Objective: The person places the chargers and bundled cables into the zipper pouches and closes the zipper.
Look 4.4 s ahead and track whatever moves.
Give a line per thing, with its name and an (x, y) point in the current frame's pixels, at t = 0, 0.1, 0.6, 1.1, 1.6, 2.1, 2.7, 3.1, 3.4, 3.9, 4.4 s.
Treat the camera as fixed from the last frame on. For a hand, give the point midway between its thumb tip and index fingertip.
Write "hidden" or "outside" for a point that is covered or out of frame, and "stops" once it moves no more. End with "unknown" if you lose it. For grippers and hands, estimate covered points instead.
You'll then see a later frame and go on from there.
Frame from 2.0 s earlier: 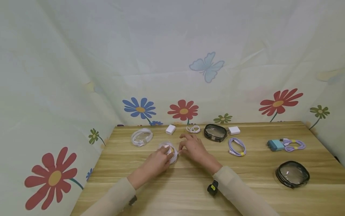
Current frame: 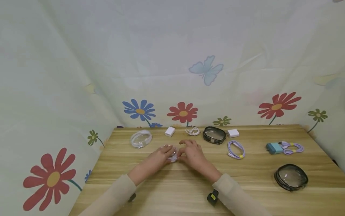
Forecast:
clear zipper pouch with pink cable and charger: (171, 154) (171, 155) (171, 156) (171, 156) (172, 156) (171, 156) (170, 157) (171, 156) (170, 156) (165, 159) (168, 157)
left hand: (171, 153) (170, 154) (170, 154) (170, 155) (173, 155) (174, 155) (173, 159) (173, 159) (168, 161) (162, 157) (167, 157)
right hand: (175, 157) (175, 156) (177, 155) (178, 153) (178, 155) (178, 154) (177, 151) (178, 154) (176, 156) (179, 151) (183, 145)

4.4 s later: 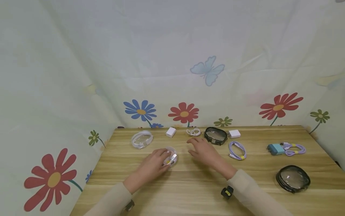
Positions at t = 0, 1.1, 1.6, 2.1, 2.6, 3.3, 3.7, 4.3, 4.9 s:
clear zipper pouch with pink cable and charger: (169, 157) (186, 158) stops
left hand: (168, 158) (183, 159) (179, 155) (150, 136) (146, 135) (146, 135) (147, 136) (147, 137) (150, 138)
right hand: (184, 145) (204, 147) (204, 146) (203, 143) (200, 140) (194, 138) stops

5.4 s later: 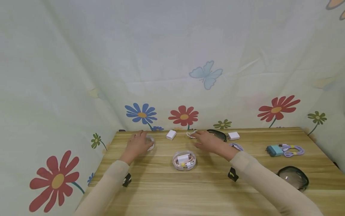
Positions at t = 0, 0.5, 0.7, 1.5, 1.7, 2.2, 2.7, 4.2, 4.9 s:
clear zipper pouch with white trim: (147, 143) (149, 141) (150, 141) (150, 141) (151, 141) (150, 141) (152, 141) stops
bundled white cable: (191, 134) (191, 134) (191, 134) (189, 134) (190, 134) (190, 135) (191, 135) (187, 132) (182, 131)
right hand: (189, 139) (185, 135) (184, 134) (185, 133) (185, 133) (188, 135) (190, 138) (184, 134) (180, 134)

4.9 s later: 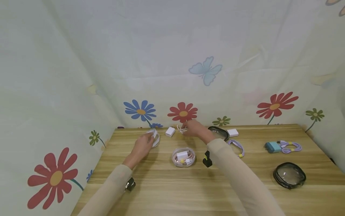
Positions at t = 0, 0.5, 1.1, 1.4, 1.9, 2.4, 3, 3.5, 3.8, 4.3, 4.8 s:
bundled white cable: (182, 128) (174, 129) (167, 130) (166, 130) (163, 130) (157, 132) (157, 135) (157, 136) (156, 136) (156, 139) (156, 142)
right hand: (179, 131) (173, 131) (166, 133) (164, 133) (163, 134) (158, 137) (158, 139) (158, 140) (157, 139) (153, 135) (154, 136)

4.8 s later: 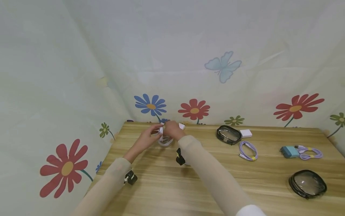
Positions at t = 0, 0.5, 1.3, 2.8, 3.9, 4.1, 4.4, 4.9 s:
small white charger: (182, 127) (182, 127) (179, 129) (186, 132) (180, 135) (179, 135) (176, 133) (172, 132)
right hand: (163, 132) (174, 127) (175, 127) (182, 132) (175, 135) (174, 134) (172, 133) (169, 131)

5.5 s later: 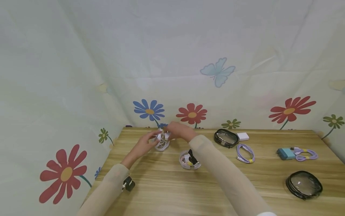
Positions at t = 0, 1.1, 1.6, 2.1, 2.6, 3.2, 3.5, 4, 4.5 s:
clear zipper pouch with white trim: (162, 140) (162, 141) (162, 140) (162, 141) (161, 140) (166, 141) (169, 137) (171, 137) (174, 137)
bundled white cable: (162, 143) (162, 143) (162, 143) (162, 145) (161, 144) (166, 143) (169, 139) (171, 140) (175, 139)
small white charger: (167, 136) (162, 138) (162, 138) (163, 138) (162, 137) (166, 139) (168, 136) (170, 137) (174, 135)
left hand: (158, 135) (156, 134) (155, 135) (157, 145) (157, 144) (161, 137) (165, 137) (165, 139) (171, 138)
right hand: (164, 136) (159, 136) (169, 131) (171, 131) (169, 133) (172, 135) (175, 135) (180, 136) (182, 138)

